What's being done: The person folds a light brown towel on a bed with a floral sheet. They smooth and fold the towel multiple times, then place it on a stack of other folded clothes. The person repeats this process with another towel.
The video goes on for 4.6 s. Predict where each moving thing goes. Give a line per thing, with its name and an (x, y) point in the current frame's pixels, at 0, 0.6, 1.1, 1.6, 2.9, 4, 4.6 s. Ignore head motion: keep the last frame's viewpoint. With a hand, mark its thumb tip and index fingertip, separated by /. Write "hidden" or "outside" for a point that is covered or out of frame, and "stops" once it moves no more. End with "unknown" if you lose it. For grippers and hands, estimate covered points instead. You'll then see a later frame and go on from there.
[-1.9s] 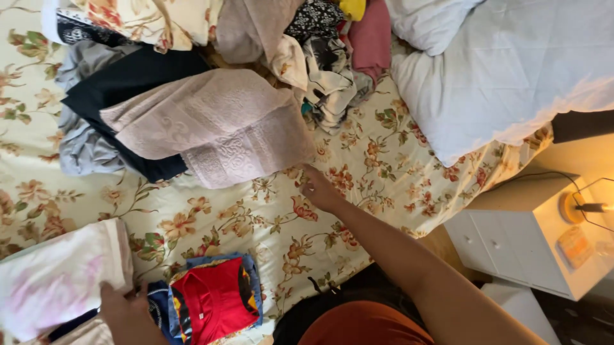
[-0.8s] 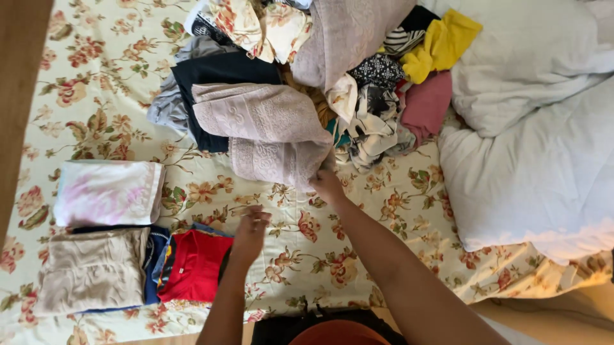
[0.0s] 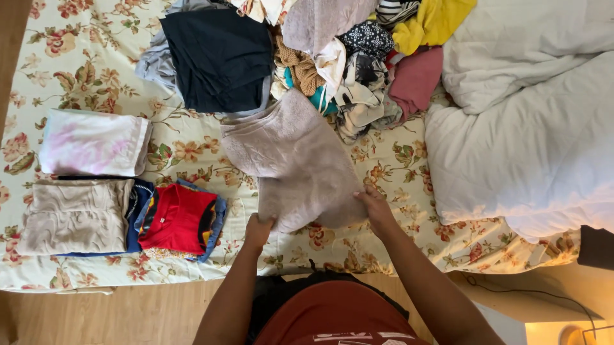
light brown towel: (293, 163) (291, 161) (276, 164) (277, 158) (274, 159) (351, 204) (437, 215)
left hand: (277, 216)/(264, 216) (306, 212)/(301, 195) (296, 198)/(304, 186) (297, 197)/(290, 195) (335, 192)/(327, 186) (356, 212)/(360, 188) (338, 173)/(351, 165)
right hand: (353, 195)/(354, 192) (308, 205)/(308, 204) (310, 203)/(312, 201) (336, 184)/(342, 178) (324, 194)/(330, 175) (432, 204)/(444, 181) (567, 175)/(571, 160)

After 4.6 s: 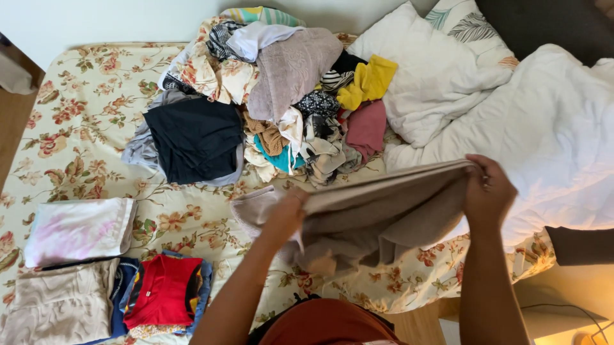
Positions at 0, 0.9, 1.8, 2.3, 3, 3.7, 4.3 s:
light brown towel: (369, 216) (311, 228) (323, 128) (307, 184) (303, 169) (305, 165) (313, 174)
left hand: (301, 206)/(311, 198) (236, 218)/(236, 199) (140, 44)/(146, 47) (207, 158)/(206, 158) (180, 128)/(180, 127) (185, 119)/(184, 116) (175, 119)/(168, 126)
right hand: (472, 169)/(469, 156) (393, 204)/(383, 189) (514, 66)/(520, 77) (410, 165)/(418, 167) (442, 135)/(443, 139) (444, 131)/(454, 139) (482, 153)/(491, 145)

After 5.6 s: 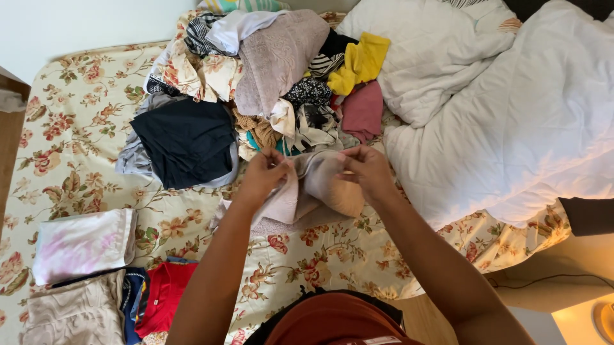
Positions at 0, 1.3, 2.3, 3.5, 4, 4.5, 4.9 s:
light brown towel: (302, 190) (289, 198) (299, 203) (282, 196) (285, 196) (318, 151) (345, 138)
left hand: (287, 165)/(282, 162) (316, 184)/(313, 172) (289, 191)/(299, 179) (234, 154)/(228, 142) (232, 157)/(226, 150) (223, 107)/(200, 104) (231, 101)/(213, 80)
right hand: (338, 157)/(342, 154) (320, 184)/(320, 175) (324, 199)/(323, 184) (338, 214)/(336, 207) (352, 193)/(356, 186) (432, 100)/(437, 106) (466, 105)/(481, 104)

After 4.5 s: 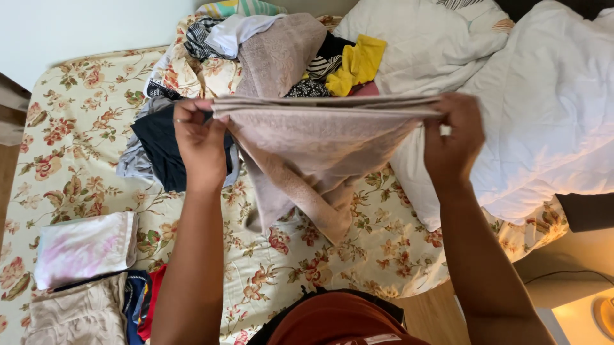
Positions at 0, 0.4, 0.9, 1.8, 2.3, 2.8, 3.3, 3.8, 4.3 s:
light brown towel: (317, 153) (343, 140) (320, 192) (315, 208) (326, 203) (304, 208) (277, 221) (295, 171) (313, 153)
left hand: (223, 112)/(201, 109) (232, 106)/(214, 86) (246, 167)/(249, 155) (243, 220)/(243, 213) (319, 245)/(315, 213) (260, 210)/(254, 199) (201, 214)/(196, 189) (115, 188)/(109, 191) (155, 150)/(152, 145)
right hand: (425, 103)/(431, 109) (457, 107)/(471, 106) (388, 178)/(392, 164) (345, 231)/(346, 227) (314, 239)/(315, 224) (359, 224)/(364, 216) (360, 221)/(361, 225) (458, 130)/(465, 125) (470, 113)/(477, 108)

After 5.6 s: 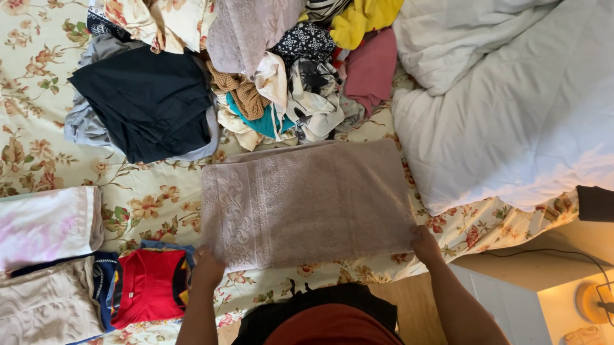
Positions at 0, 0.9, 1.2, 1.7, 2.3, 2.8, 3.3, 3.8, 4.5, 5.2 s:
light brown towel: (307, 204) (312, 218) (309, 217) (311, 220) (313, 217) (310, 215) (311, 219) (303, 207) (305, 172) (300, 189)
left hand: (223, 263)/(207, 249) (224, 241)/(208, 236) (220, 196)/(209, 201) (230, 194)/(226, 195) (227, 190)/(228, 186) (219, 187)/(214, 188) (226, 187)/(222, 189) (177, 182)/(171, 186) (187, 228)/(186, 217) (210, 246)/(210, 247)
right hand: (416, 245)/(412, 231) (415, 231)/(419, 223) (393, 193)/(408, 185) (391, 196)/(398, 191) (392, 185)/(394, 180) (407, 188)/(408, 175) (396, 183)/(396, 179) (426, 162)/(425, 153) (431, 183)/(433, 180) (407, 220)/(414, 214)

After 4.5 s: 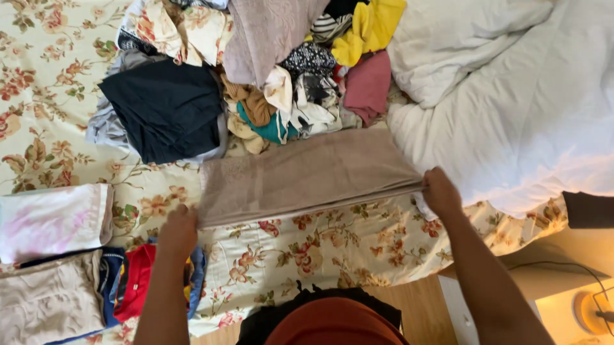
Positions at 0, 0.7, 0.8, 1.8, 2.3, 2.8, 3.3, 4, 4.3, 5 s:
light brown towel: (307, 177) (301, 195) (304, 197) (308, 198) (302, 203) (302, 204) (310, 215) (352, 183) (419, 85) (345, 210)
left hand: (193, 228)/(192, 218) (213, 248)/(213, 249) (217, 251)/(215, 249) (246, 258)/(237, 233) (279, 243)/(270, 220) (297, 209)/(289, 189) (343, 180)/(335, 162) (337, 112)/(326, 115) (358, 25)/(351, 31) (302, 250)/(285, 241)
right hand: (424, 189)/(426, 186) (403, 228)/(409, 223) (401, 231)/(406, 217) (404, 224)/(419, 225) (381, 227)/(368, 235) (350, 238)/(349, 236) (358, 256)/(356, 251) (414, 186)/(418, 183) (517, 130)/(519, 120) (381, 280)/(383, 272)

